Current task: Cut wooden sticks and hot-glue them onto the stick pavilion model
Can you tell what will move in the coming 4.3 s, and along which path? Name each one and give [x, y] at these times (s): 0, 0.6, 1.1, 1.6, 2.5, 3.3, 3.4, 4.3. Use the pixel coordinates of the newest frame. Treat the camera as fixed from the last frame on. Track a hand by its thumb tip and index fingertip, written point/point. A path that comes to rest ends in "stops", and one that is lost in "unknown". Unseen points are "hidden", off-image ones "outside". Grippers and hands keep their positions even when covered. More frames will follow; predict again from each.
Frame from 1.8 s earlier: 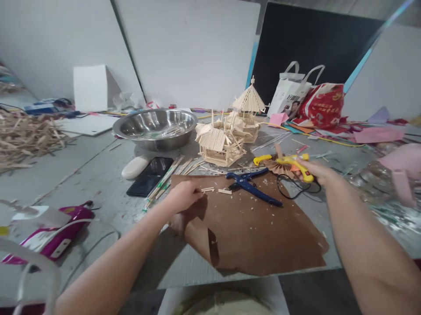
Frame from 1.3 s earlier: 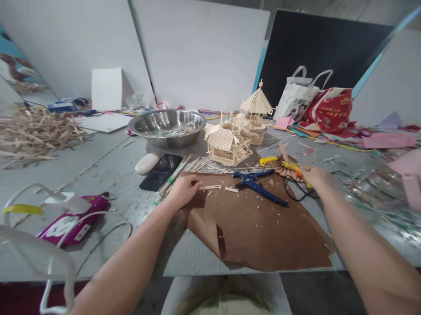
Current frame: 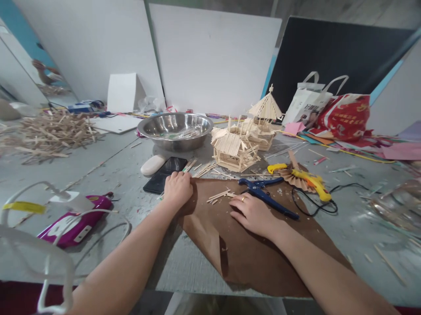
blue cutting pliers: [262, 192] [253, 184] [263, 193] stops
long wooden stick: hidden hidden hidden [223, 183] [208, 149] stops
left hand: [188, 183]/[190, 181] [204, 185]/[195, 186] [204, 186]/[198, 181] [221, 168]/[219, 175] [211, 150]/[213, 151] [213, 149]/[216, 148] [213, 148]/[216, 149] [214, 147]/[215, 152]
right hand: [232, 213]/[230, 207] [248, 183]/[248, 182] [246, 174]/[251, 179] [230, 194]/[223, 182] [212, 207]/[206, 198] stops

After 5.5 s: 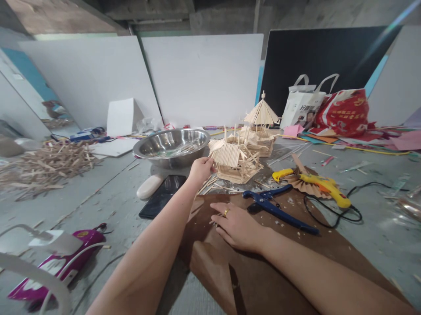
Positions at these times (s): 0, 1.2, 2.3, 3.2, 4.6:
blue cutting pliers: [270, 203] [270, 203] [268, 201] [263, 200] [261, 203]
long wooden stick: [209, 159] [209, 161] [228, 184] [243, 202] [242, 204]
left hand: [213, 160]/[216, 165] [211, 161]/[214, 166] [232, 185]/[235, 192] [244, 206]/[245, 213] [246, 207]/[245, 215]
right hand: [219, 230]/[213, 221] [219, 230]/[214, 222] [277, 213]/[273, 194] [274, 215]/[260, 190] [265, 215]/[259, 197]

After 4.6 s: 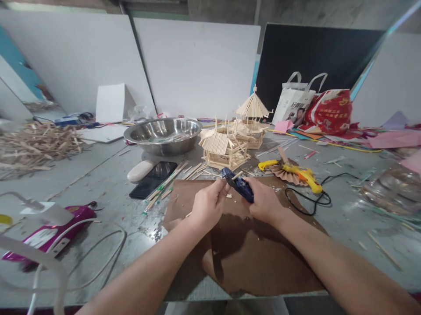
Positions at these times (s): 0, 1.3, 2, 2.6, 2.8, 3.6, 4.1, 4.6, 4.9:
left hand: [227, 187]/[226, 195] [233, 188]/[236, 195] [229, 187]/[231, 192] [230, 187]/[230, 194] [227, 188]/[228, 194] [228, 188]/[227, 194] [233, 189]/[233, 198] [232, 187]/[232, 194] [231, 190]/[229, 200]

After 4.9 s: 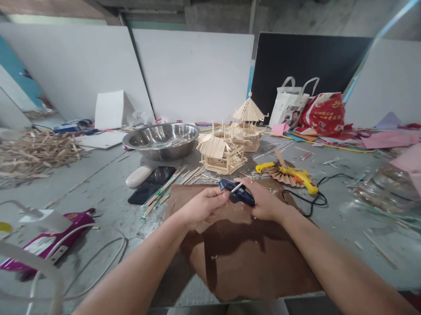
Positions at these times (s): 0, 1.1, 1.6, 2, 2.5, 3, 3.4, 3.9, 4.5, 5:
yellow hot glue gun: [302, 178] [302, 178] [302, 178] [302, 178] [302, 178] [302, 178] [302, 178] [297, 174] [263, 129] [219, 138]
blue cutting pliers: [239, 192] [252, 197] stops
long wooden stick: [227, 194] [188, 212] [186, 211] hidden hidden hidden [211, 208] stops
short cut wooden stick piece: hidden [232, 198] [237, 189] [234, 190] [234, 191] [234, 185] [213, 157] [196, 148] stops
left hand: [228, 193]/[227, 203] [229, 200]/[223, 205] [226, 196]/[221, 202] [229, 194]/[233, 192] [236, 193]/[236, 199] [236, 188]/[234, 194] [213, 157]/[212, 162] [195, 151]/[191, 156] stops
right hand: [246, 203]/[234, 182] [236, 197]/[240, 199] [238, 189]/[240, 196] [238, 186]/[237, 186] [237, 188]/[232, 185] [238, 186]/[233, 184] [270, 168]/[268, 167] [299, 182]/[298, 184] [256, 144]/[253, 148] [217, 151]/[219, 152]

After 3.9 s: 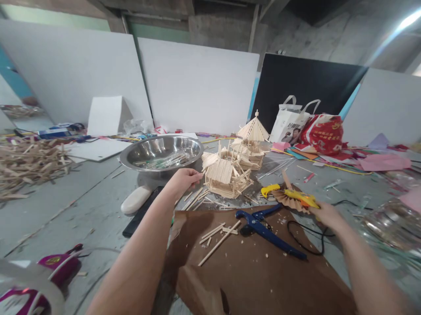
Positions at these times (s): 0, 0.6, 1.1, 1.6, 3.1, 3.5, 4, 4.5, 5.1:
yellow hot glue gun: [305, 199] [278, 160] [232, 166] [224, 170] [227, 165] stops
right hand: [308, 209]/[307, 210] [272, 175]/[266, 177] [230, 180]/[230, 179] [222, 182]/[224, 182] [224, 178]/[228, 181] [225, 176]/[232, 183] [224, 177]/[231, 183] [223, 176]/[227, 179] [224, 176]/[231, 182]

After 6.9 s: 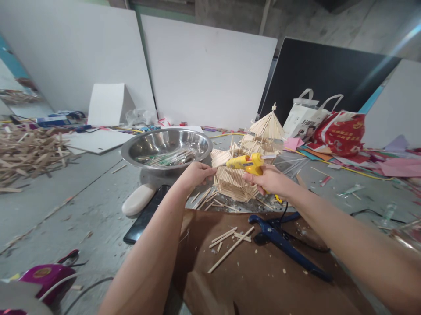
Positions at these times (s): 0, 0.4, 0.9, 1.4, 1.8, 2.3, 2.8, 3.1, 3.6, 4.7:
yellow hot glue gun: [248, 163] [249, 162] [277, 157] [330, 195] [299, 210] [301, 212] [299, 211] stops
left hand: [219, 169]/[212, 179] [218, 170]/[213, 178] [211, 166]/[209, 173] [210, 166]/[209, 169] [216, 205]/[213, 206] [225, 236]/[221, 235] [221, 229]/[219, 229] [223, 221]/[221, 215] [227, 237]/[218, 216] [195, 206]/[194, 206]
right hand: [243, 175]/[250, 182] [243, 175]/[252, 182] [268, 168]/[265, 168] [312, 201]/[311, 193] [298, 217]/[298, 205] [295, 219]/[294, 206] [294, 220]/[294, 208] [294, 220]/[293, 207] [295, 219]/[293, 210] [294, 219]/[293, 211]

